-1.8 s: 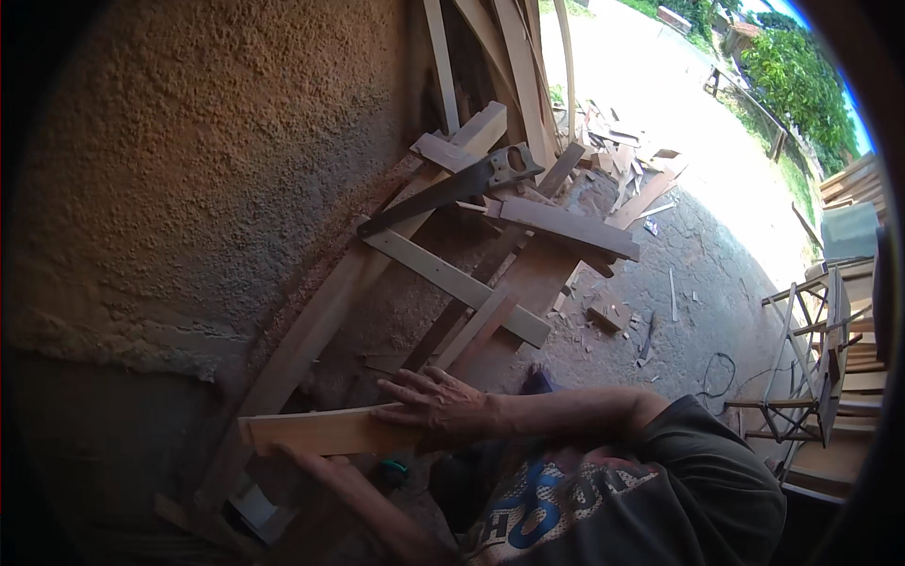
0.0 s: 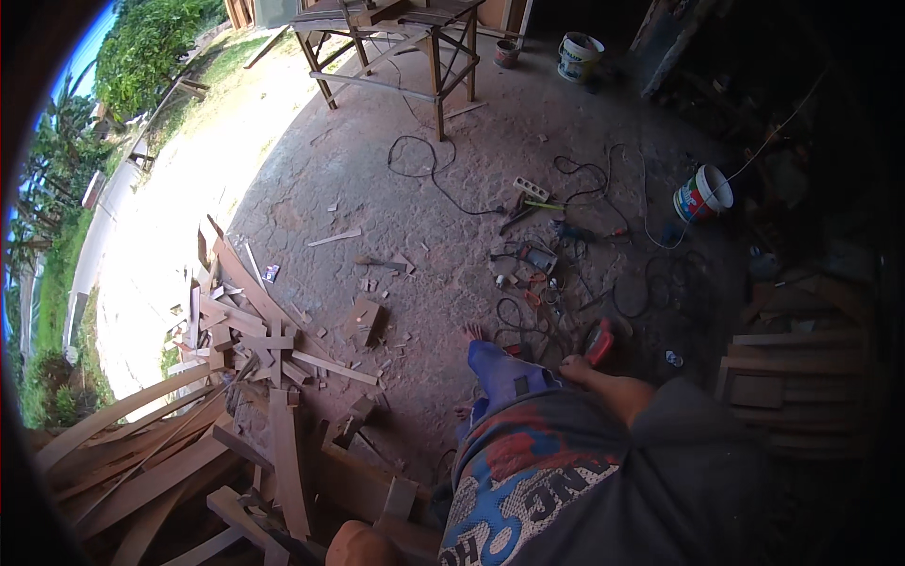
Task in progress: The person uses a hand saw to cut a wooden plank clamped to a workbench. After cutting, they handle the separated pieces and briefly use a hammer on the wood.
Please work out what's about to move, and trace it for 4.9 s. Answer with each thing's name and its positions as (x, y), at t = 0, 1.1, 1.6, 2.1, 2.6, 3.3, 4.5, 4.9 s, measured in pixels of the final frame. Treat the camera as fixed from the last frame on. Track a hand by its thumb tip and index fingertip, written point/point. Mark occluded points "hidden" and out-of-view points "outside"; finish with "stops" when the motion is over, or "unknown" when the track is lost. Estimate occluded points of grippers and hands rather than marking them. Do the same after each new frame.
wooden marking gauge: hidden (564, 378) (564, 378) (564, 378) (538, 381) (648, 477) outside outside
green tape measure: (564, 546) (564, 546) (564, 546) (564, 546) (564, 546) (564, 546) (625, 526) (671, 536)
left hand: outside (426, 281)/(428, 266) (454, 285)/(460, 275) (422, 343)/(445, 333) (441, 314)/(469, 310) (620, 474)/(625, 477) (623, 508)/(615, 515) (670, 528)/(669, 537)
right hand: (557, 367)/(558, 367) (493, 408)/(494, 411) (485, 410)/(484, 410) (514, 382)/(520, 382) (520, 367)/(526, 371) (635, 494)/(638, 509) outside outside

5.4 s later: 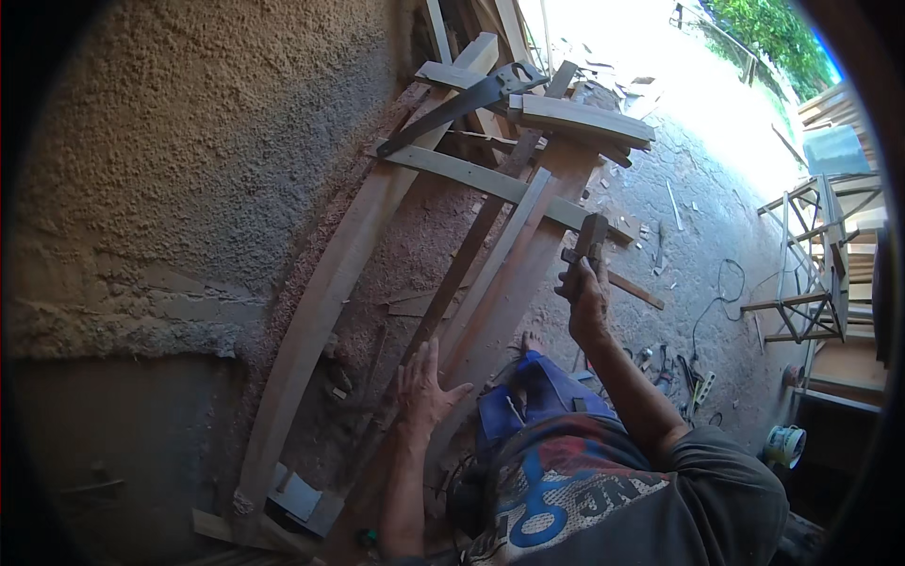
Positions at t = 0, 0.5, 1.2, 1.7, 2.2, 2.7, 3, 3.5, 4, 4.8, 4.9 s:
wooden marking gauge: (585, 255) (585, 219) (579, 217) (583, 208) (584, 208) (591, 200) (598, 236) (580, 214) (578, 222) (589, 200) (578, 222)
long narrow wooden plank: (464, 323) (439, 359) (465, 362) (462, 355) (459, 353) (454, 350) (454, 349) (451, 348) (457, 353) stops
left hand: (459, 384)/(422, 343) (486, 364)/(471, 317) (532, 294)/(529, 252) stops
right hand: (582, 260)/(582, 248) (574, 229)/(582, 217) (570, 231)/(585, 221) (576, 224)/(589, 215) (575, 225)/(589, 216) (586, 216)/(595, 209) (590, 241)/(596, 240) (566, 227)/(579, 222) (570, 225)/(578, 222) (572, 213)/(585, 212) (565, 225)/(579, 222)

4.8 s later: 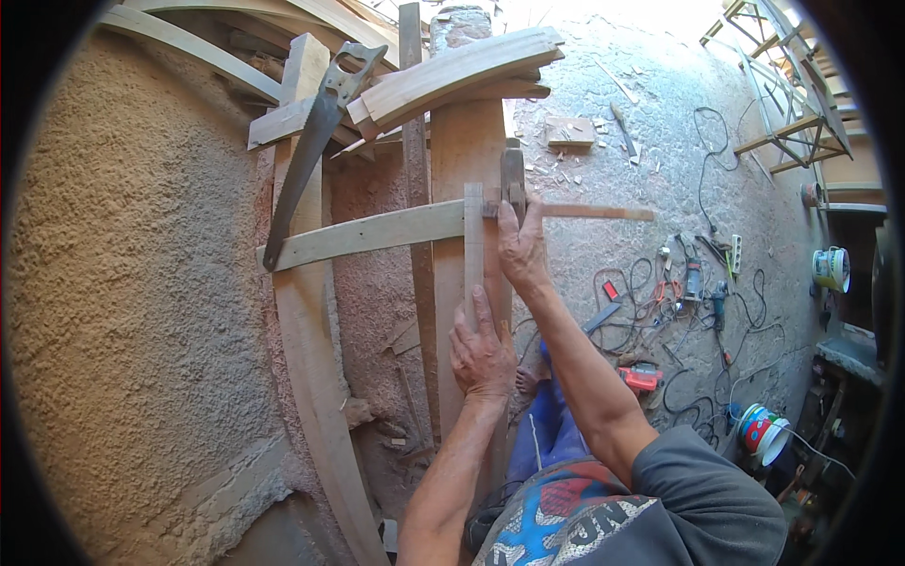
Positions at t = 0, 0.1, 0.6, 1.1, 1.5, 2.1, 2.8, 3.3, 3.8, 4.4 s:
wooden marking gauge: (515, 194) (515, 234) (555, 150) (417, 178) (421, 223) (442, 209) (418, 219) (391, 125) (440, 196) (457, 255)
long narrow wooden plank: (477, 357) (478, 359) (479, 353) (483, 350) (484, 344) (485, 350) (491, 349) (488, 350) (492, 347) (497, 336)
left hand: (501, 323)/(475, 288) (498, 325)/(473, 290) (501, 318)/(470, 281) (506, 323)/(454, 301) (505, 303)/(458, 300) (449, 317)/(467, 322) (450, 318)/(470, 323) stops
right hand: (503, 213)/(520, 192) (502, 238)/(519, 213) (543, 167)/(550, 138) (446, 192)/(406, 173) (437, 223)/(410, 231) (459, 206)/(444, 232) (434, 188)/(415, 215) (387, 97)/(402, 142) (457, 204)/(431, 227) (459, 233)/(443, 255)

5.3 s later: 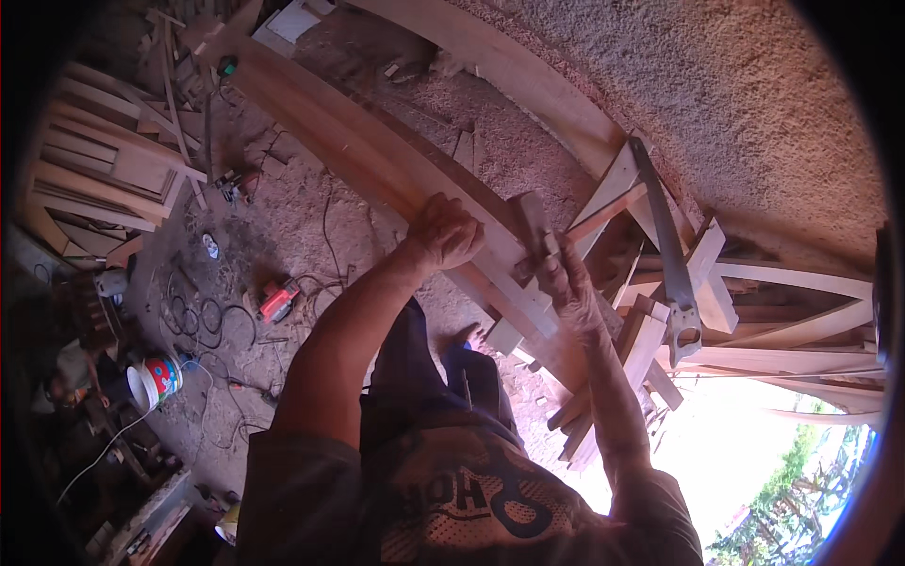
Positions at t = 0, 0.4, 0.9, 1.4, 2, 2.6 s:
wooden marking gauge: (540, 241) (514, 186) (351, 77) (290, 60) (280, 50) (278, 43)
long narrow wooden plank: (438, 233) (366, 167) (343, 143) (329, 131) stops
left hand: (479, 230)/(459, 241) (402, 143)/(373, 114) (330, 99)/(284, 112) (332, 104)/(290, 112) stops
right hand: (545, 264)/(539, 236) (527, 198)/(519, 179) (353, 76)/(352, 74) (288, 59)/(291, 58) (276, 54)/(283, 51) (275, 45)/(281, 36)

